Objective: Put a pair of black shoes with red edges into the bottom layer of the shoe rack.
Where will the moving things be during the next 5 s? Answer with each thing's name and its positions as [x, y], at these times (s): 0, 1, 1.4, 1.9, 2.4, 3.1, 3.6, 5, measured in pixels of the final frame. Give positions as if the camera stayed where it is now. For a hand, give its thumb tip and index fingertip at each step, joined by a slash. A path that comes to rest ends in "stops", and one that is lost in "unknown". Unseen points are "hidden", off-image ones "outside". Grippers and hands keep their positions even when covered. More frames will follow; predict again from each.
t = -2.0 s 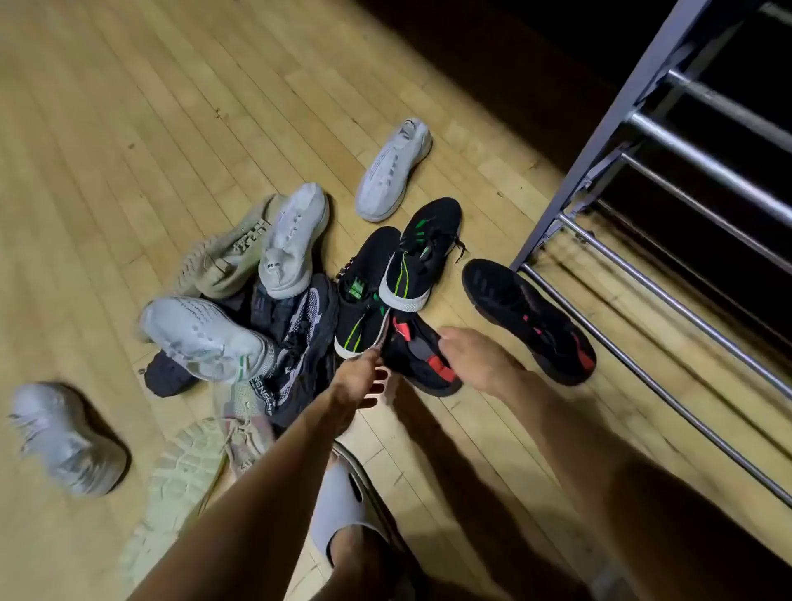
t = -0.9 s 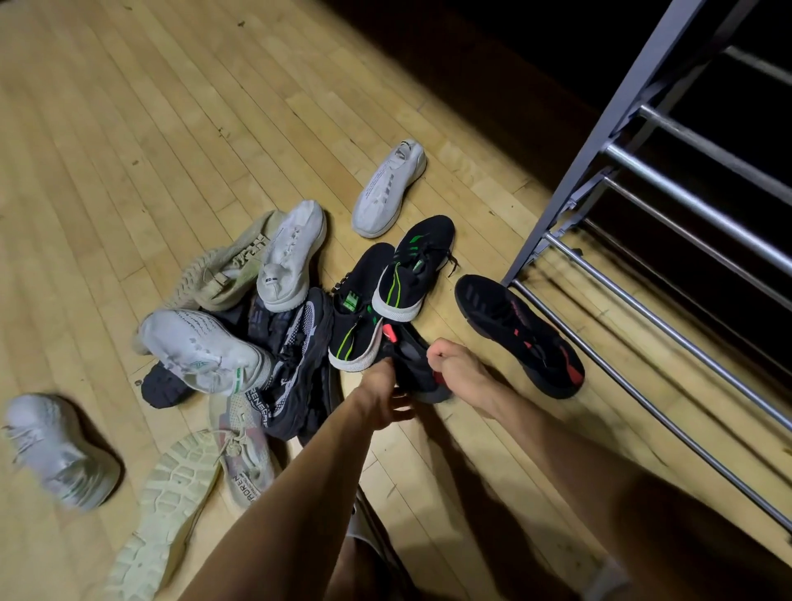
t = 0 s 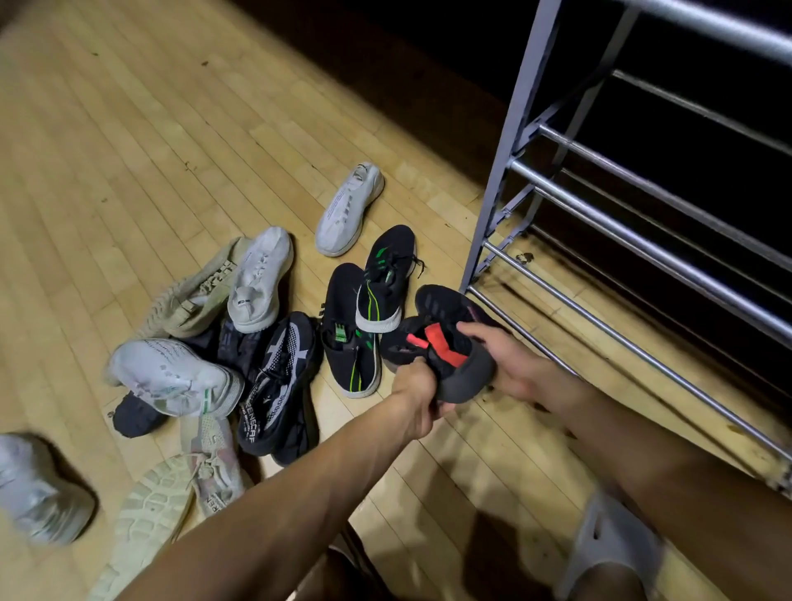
black shoe with red stripe: [436, 357] [364, 361] [352, 346] [403, 327] [486, 349] [552, 318] [535, 288] [528, 275]
left hand: [422, 360]/[442, 357] [319, 321]/[356, 326] [285, 303]/[338, 328] [348, 313]/[389, 328] [446, 327]/[480, 344] [513, 289]/[535, 317] [481, 282]/[513, 300] [471, 256]/[500, 268]
right hand: [453, 327]/[439, 334] [378, 358]/[359, 354] [366, 349]/[357, 344] [415, 362]/[409, 339] [507, 347]/[491, 352] [567, 333]/[557, 343] [550, 307]/[549, 313] [539, 300]/[543, 295]

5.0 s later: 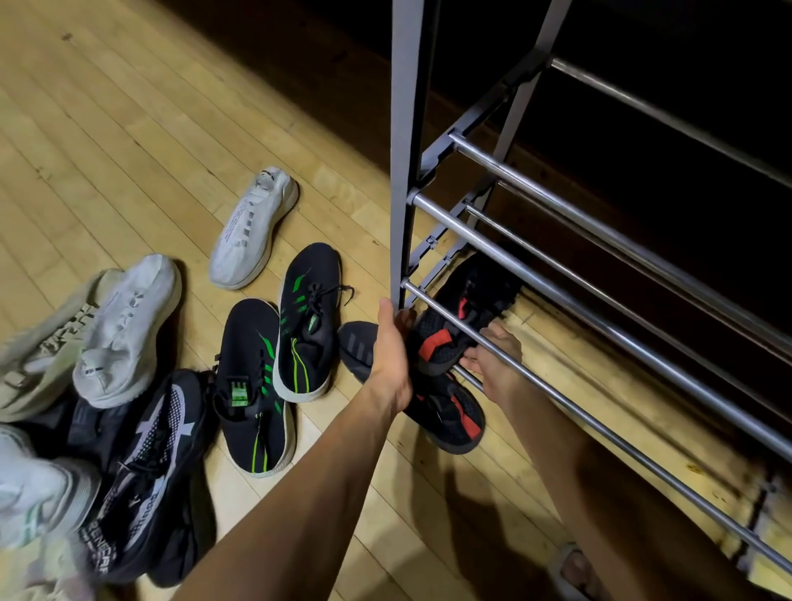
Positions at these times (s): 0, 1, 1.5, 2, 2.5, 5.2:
black shoe with red stripe: [423, 394] [423, 394] [394, 414] [393, 413] [359, 448] [518, 359]
left hand: [389, 297]/[428, 307] [345, 372]/[380, 389] [342, 388]/[357, 397] [352, 392]/[391, 414] [303, 407]/[349, 433] [428, 344]/[459, 358]
right hand: [480, 338]/[485, 327] [464, 372]/[459, 396] [434, 407]/[431, 432] [416, 407]/[420, 404] [387, 453]/[395, 441] [527, 378]/[530, 385]

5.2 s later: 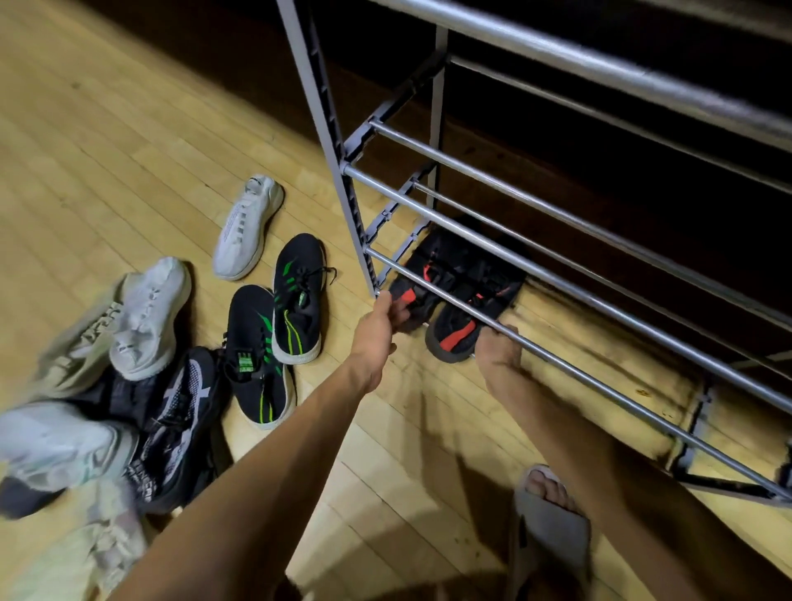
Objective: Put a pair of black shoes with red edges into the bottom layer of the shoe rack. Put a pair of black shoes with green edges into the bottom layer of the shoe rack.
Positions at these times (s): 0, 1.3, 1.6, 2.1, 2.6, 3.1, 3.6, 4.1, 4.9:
black shoe with green stripes: [257, 354] [257, 354] [257, 354] [257, 354] [257, 354] [251, 354] [245, 358] [213, 385] [399, 379]
left hand: [385, 293]/[414, 305] outside [35, 393]/[90, 415] [139, 392]/[162, 413] [179, 385]/[191, 403] [178, 387]/[211, 398] [170, 384]/[206, 396] [176, 362]/[228, 372] [373, 374]/[406, 383]
right hand: [483, 324]/[490, 332] [205, 288]/[189, 320] [231, 338]/[230, 363] [249, 342]/[249, 361] [230, 345]/[243, 360] [220, 368]/[238, 375] [216, 351]/[226, 373] [178, 345]/[177, 386] [413, 360]/[414, 366]

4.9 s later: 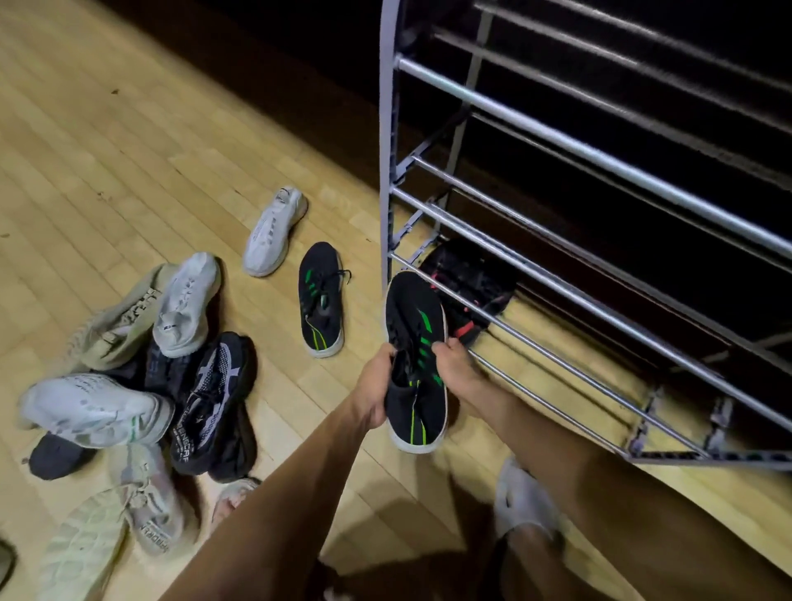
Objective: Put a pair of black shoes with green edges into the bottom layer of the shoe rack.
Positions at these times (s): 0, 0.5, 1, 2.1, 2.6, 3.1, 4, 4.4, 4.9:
black shoe with green stripes: [416, 361] [465, 394] [553, 400] [584, 391] [589, 390] [596, 388] stops
left hand: [399, 352]/[425, 362] [463, 373]/[485, 390] [525, 366]/[555, 394] [579, 377]/[597, 397] [515, 346]/[533, 363] [371, 307]/[399, 322] [271, 313]/[299, 320] [279, 319]/[295, 328] [286, 329]/[308, 343]
right hand: [431, 343]/[429, 350] [498, 391]/[494, 390] [593, 414]/[590, 409] [620, 397]/[604, 395] unknown

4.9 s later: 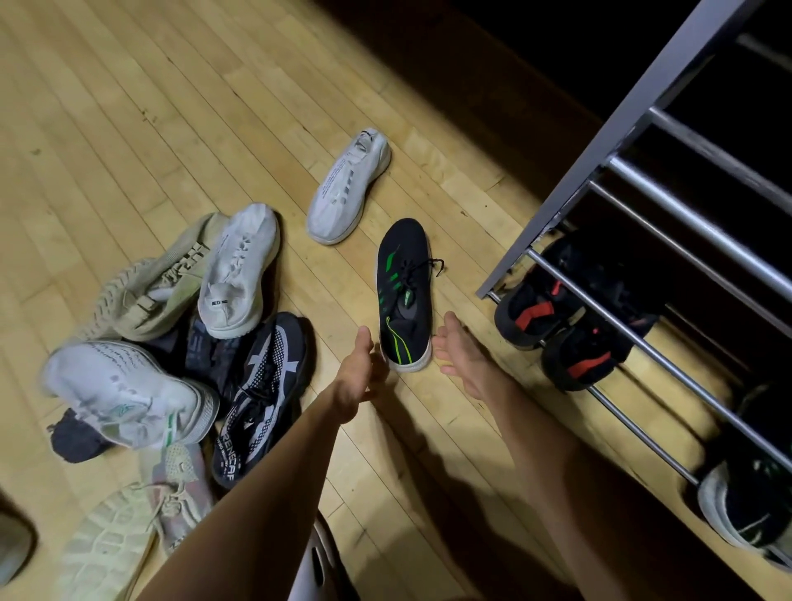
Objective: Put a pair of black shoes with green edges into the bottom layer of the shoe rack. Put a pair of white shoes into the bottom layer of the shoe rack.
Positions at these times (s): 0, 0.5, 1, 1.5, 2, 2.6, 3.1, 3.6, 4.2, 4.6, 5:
black shoe with green stripes: [405, 294] [426, 382] [428, 380] [458, 385] [571, 449] [656, 408] [660, 393] [661, 393] [681, 401] [668, 411] [668, 411]
left hand: [361, 326]/[387, 347] [385, 367]/[414, 391] [406, 353]/[415, 362] [452, 373]/[454, 372] [596, 442]/[599, 433] [674, 412]/[699, 436] [695, 389]/[705, 405] [687, 408]/[686, 418] [702, 414]/[701, 420] [598, 366]/[619, 393] [467, 352]/[547, 405]
right hand: [447, 315]/[439, 329] [458, 367]/[446, 390] [449, 357]/[443, 366] [491, 380]/[483, 383] [616, 460]/[591, 450] [714, 417]/[694, 412] [724, 407]/[702, 404] [698, 429]/[673, 424] [725, 443]/[694, 447] [742, 463]/[697, 465] outside/[707, 422]

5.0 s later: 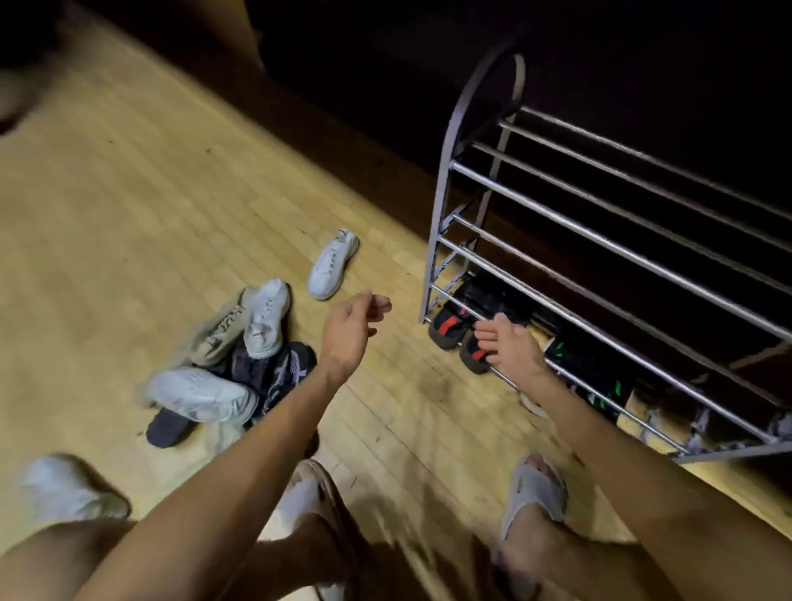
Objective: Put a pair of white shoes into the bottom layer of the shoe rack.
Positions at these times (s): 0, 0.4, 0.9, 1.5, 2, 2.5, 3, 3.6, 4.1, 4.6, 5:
left hand: [364, 292]/[389, 306] [187, 282]/[246, 295] [68, 369]/[130, 361] [79, 372]/[117, 374] outside/[33, 403] [102, 398]/[134, 396] [170, 347]/[193, 367] [229, 334]/[241, 348] [234, 327]/[250, 336] [250, 335]/[266, 346] [246, 317]/[257, 336]
right hand: [497, 319]/[476, 331] [449, 275]/[407, 298] [335, 285]/[301, 305] [263, 297]/[246, 319] [166, 321]/[155, 343] [209, 329]/[212, 348] [261, 312]/[263, 331] [288, 303]/[293, 323] [276, 313]/[286, 329] [278, 315]/[282, 336] [288, 318]/[289, 326]

